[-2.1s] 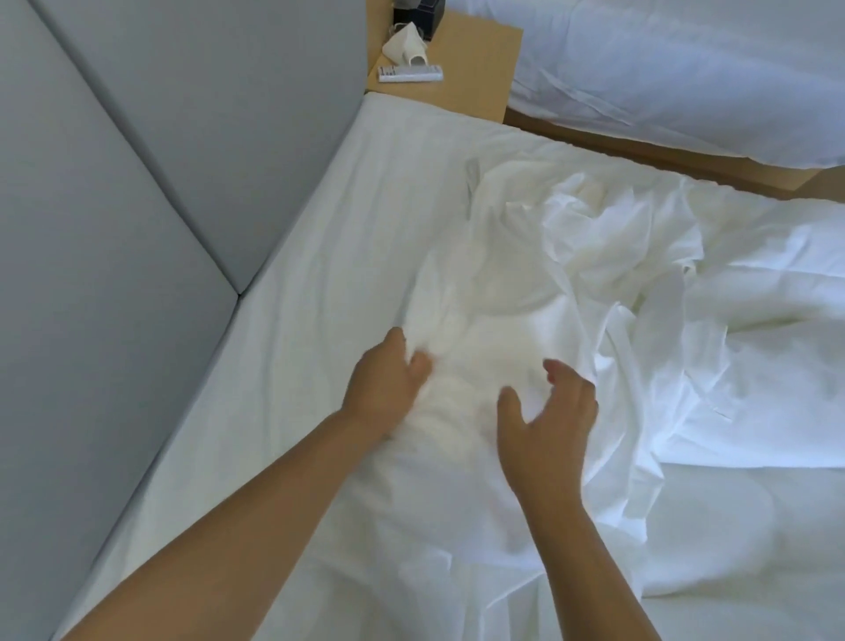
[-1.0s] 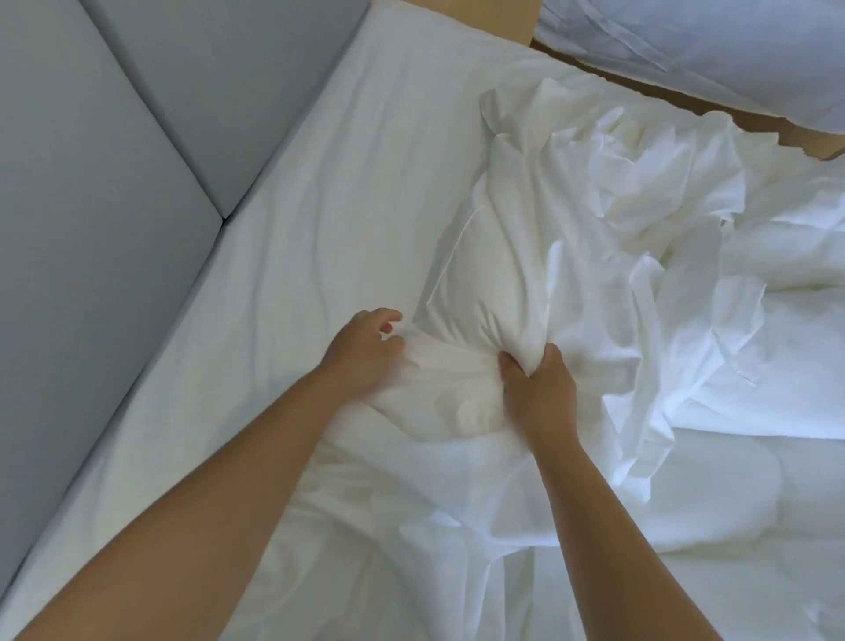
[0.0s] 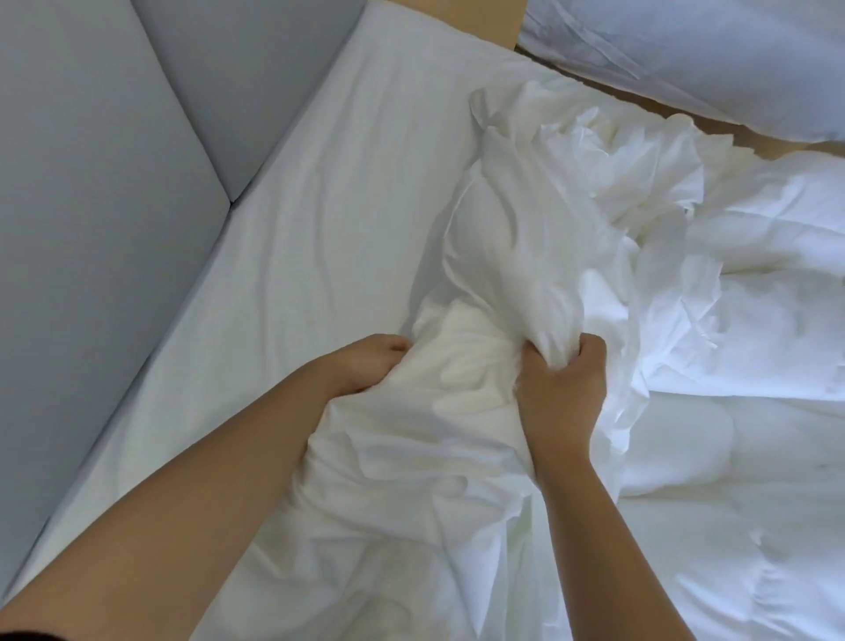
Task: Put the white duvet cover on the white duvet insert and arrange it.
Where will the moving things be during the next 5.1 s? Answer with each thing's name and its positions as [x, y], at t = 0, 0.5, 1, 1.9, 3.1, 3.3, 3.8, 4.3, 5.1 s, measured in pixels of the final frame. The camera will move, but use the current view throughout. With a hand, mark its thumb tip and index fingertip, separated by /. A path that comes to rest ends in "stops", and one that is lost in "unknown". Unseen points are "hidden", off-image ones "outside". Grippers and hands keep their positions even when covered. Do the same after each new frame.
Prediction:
white duvet cover: [508, 350] [512, 361] [485, 262] [477, 346] [459, 355] [451, 364] [434, 387] [415, 407] [411, 536]
left hand: [414, 353]/[421, 360] [386, 267]/[387, 281] outside [412, 346]/[383, 336] [302, 278]/[313, 286] [293, 369]/[309, 368] [269, 402]/[264, 376] [264, 515]/[269, 495] outside
right hand: [525, 336]/[551, 335] [510, 301]/[552, 225] [470, 5]/outside [436, 348]/[509, 307] [502, 375]/[500, 390] [395, 419]/[447, 379] [396, 432]/[405, 444] [377, 563]/[425, 521] outside

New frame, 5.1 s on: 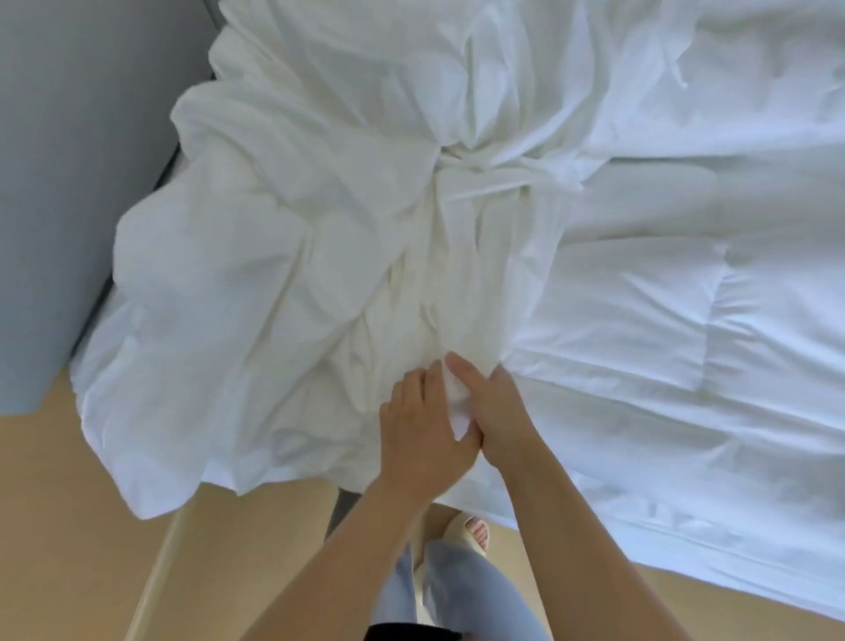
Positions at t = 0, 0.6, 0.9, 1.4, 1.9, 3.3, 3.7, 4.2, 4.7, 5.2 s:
white duvet cover: [357, 211] [415, 229] [386, 217] [427, 227] [507, 253] outside outside outside [804, 280] [790, 214]
white quilted duvet insert: [706, 251] [706, 251] [706, 251] [706, 251] [706, 251] outside outside outside outside outside
left hand: [479, 422]/[443, 381] [585, 422]/[575, 431] [459, 408]/[476, 327] [407, 337]/[423, 332] [570, 440]/[577, 406] outside outside outside outside [787, 222]/[744, 222]
right hand: [441, 355]/[450, 357] [578, 325]/[523, 342] [547, 341]/[514, 341] [761, 352]/[706, 376] [765, 428]/[741, 436] outside outside outside outside outside

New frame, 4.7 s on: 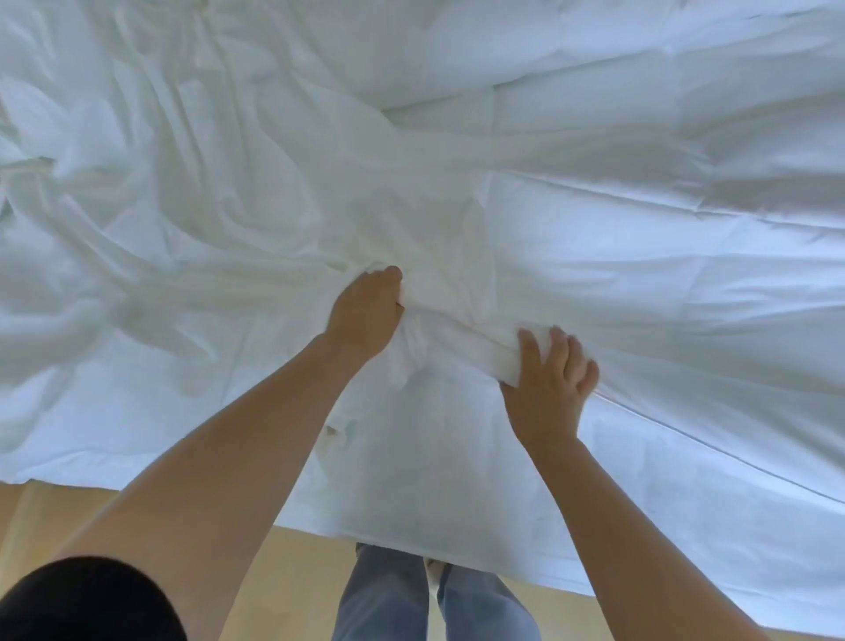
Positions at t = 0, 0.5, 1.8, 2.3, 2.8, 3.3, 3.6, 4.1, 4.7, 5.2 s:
white duvet cover: [198, 238] [74, 181] [114, 178] [43, 168] [63, 200] [47, 161] outside outside [208, 94] [214, 185]
white quilted duvet insert: [647, 218] [486, 151] [595, 170] [637, 189] [606, 198] [624, 170] [698, 90] hidden outside outside
left hand: [385, 288]/[388, 285] [203, 185]/[212, 189] [320, 237]/[243, 161] [158, 231]/[172, 224] [369, 314]/[350, 272] [280, 177]/[301, 172] [256, 8]/outside outside outside [343, 166]/[322, 11]
right hand: [504, 391]/[522, 344] [227, 169]/[243, 144] [411, 195]/[386, 207] [458, 249]/[455, 257] [377, 181]/[342, 203] [341, 271]/[336, 226] [314, 189]/[321, 193] unknown

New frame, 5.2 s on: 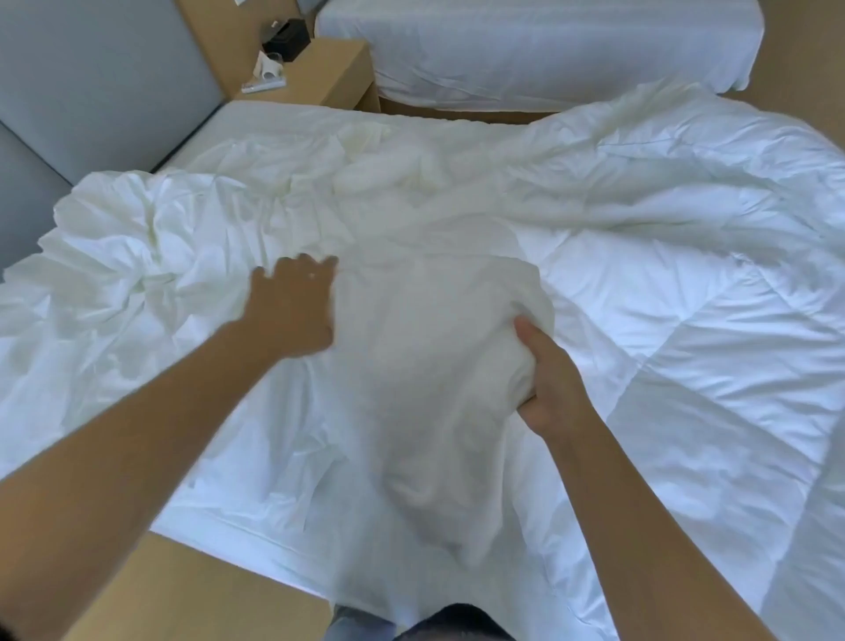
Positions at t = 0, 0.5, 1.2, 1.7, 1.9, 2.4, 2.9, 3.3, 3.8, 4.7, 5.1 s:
white duvet cover: [264, 330] [286, 317] [286, 340] [311, 344] [325, 337] [341, 345] [336, 346] [337, 340] [359, 325] [358, 317] [369, 326]
white quilted duvet insert: [673, 317] [715, 330] [715, 338] [669, 338] [658, 334] [668, 342] [669, 351] [678, 344] [697, 338] [692, 338] [702, 349]
left hand: [324, 321]/[327, 257] [411, 316]/[426, 303] [291, 239]/[311, 229] [463, 388]/[454, 354] [475, 358]/[473, 349] [495, 387]/[491, 378] [529, 367]/[510, 359] [524, 297]/[506, 322] [522, 303]/[497, 316] [529, 291]/[504, 314] [516, 320]/[477, 332]
right hand: [506, 318]/[491, 319] [522, 308]/[494, 310] [519, 354]/[506, 363] [532, 365]/[510, 363] [510, 364]/[495, 373] [568, 380]/[531, 382] [542, 365]/[515, 358] [504, 405]/[499, 368] [523, 362]/[505, 355] [472, 414]/[463, 416] [578, 387]/[556, 380]

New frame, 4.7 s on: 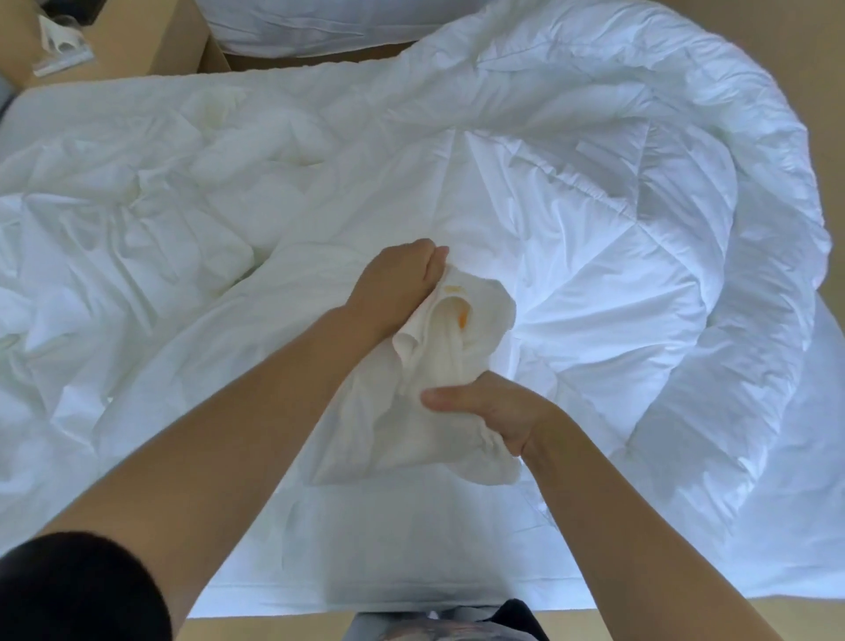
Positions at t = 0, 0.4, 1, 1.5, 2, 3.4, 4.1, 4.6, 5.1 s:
white duvet cover: [244, 330] [266, 335] [271, 344] [271, 355] [317, 386] [434, 372] [425, 377] [430, 374] [435, 371]
white quilted duvet insert: [621, 251] [627, 257] [634, 266] [636, 274] [623, 328] [717, 303] [735, 312] stops
left hand: [441, 241]/[421, 275] [436, 278]/[397, 303] [452, 295]/[433, 334] [484, 327]/[453, 349] [531, 445]/[536, 462] [581, 470]/[591, 457] [577, 414]/[545, 370] unknown
right hand: [412, 405]/[405, 405] [518, 332]/[494, 334] [514, 336]/[499, 329] [481, 390]/[477, 376] [498, 495]/[509, 459] [571, 395]/[574, 388] [586, 392]/[593, 394] unknown

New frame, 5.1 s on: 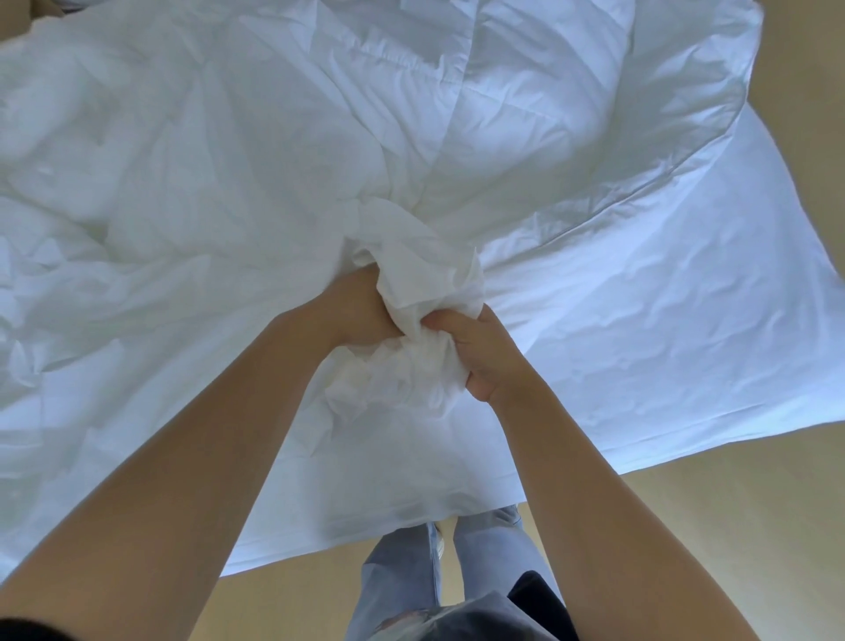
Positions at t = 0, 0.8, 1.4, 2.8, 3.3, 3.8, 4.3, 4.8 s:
white duvet cover: [198, 311] [204, 312] [173, 309] [208, 288] [222, 278] [224, 285] [226, 288] [242, 285]
white quilted duvet insert: [508, 132] [512, 131] [497, 75] [414, 123] [401, 113] [400, 118] [420, 123] [415, 119]
left hand: [424, 323]/[418, 308] [416, 319]/[384, 320] [369, 255]/[363, 244] [404, 261]/[398, 236] [425, 226]/[414, 222] [438, 263]/[423, 254] [418, 251]/[405, 273] [444, 245]/[435, 266]
right hand: [414, 317]/[410, 297] [442, 250]/[445, 272] [456, 225]/[461, 254] [424, 295]/[430, 292] [438, 267]/[440, 296] [428, 267]/[418, 259] [443, 269]/[459, 271] [434, 318]/[442, 306]

